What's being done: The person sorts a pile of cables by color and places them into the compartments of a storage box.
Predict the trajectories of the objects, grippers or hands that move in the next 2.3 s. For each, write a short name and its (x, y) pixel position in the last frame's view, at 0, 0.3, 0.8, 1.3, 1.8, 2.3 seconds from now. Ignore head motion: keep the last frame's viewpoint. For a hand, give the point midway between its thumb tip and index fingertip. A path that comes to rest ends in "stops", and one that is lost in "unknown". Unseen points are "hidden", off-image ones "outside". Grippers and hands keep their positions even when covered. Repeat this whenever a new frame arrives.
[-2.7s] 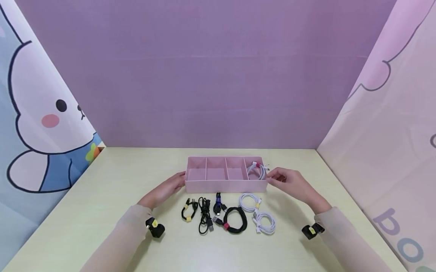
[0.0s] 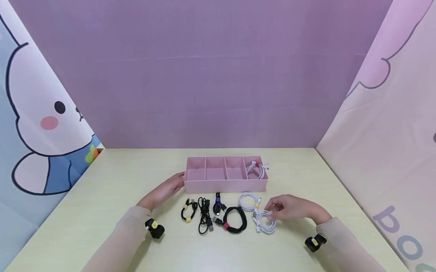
small white coiled cable with white tie: (265, 221) (265, 222) (267, 222) (267, 217) (265, 213) (264, 210)
right hand: (266, 216) (267, 217) (269, 217) (268, 211) (267, 207) (265, 203)

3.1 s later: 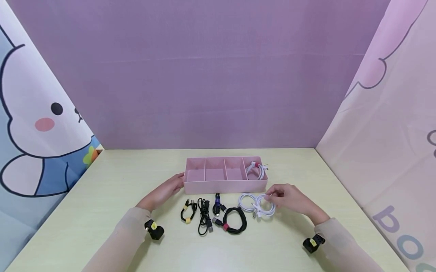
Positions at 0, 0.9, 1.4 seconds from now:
small white coiled cable with white tie: (264, 206) (263, 197) (263, 193)
right hand: (265, 199) (264, 192) (263, 187)

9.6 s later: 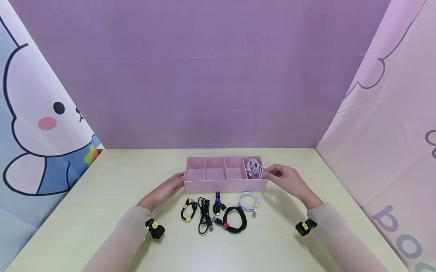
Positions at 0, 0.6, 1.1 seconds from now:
right hand: (263, 175) (260, 185) (260, 191)

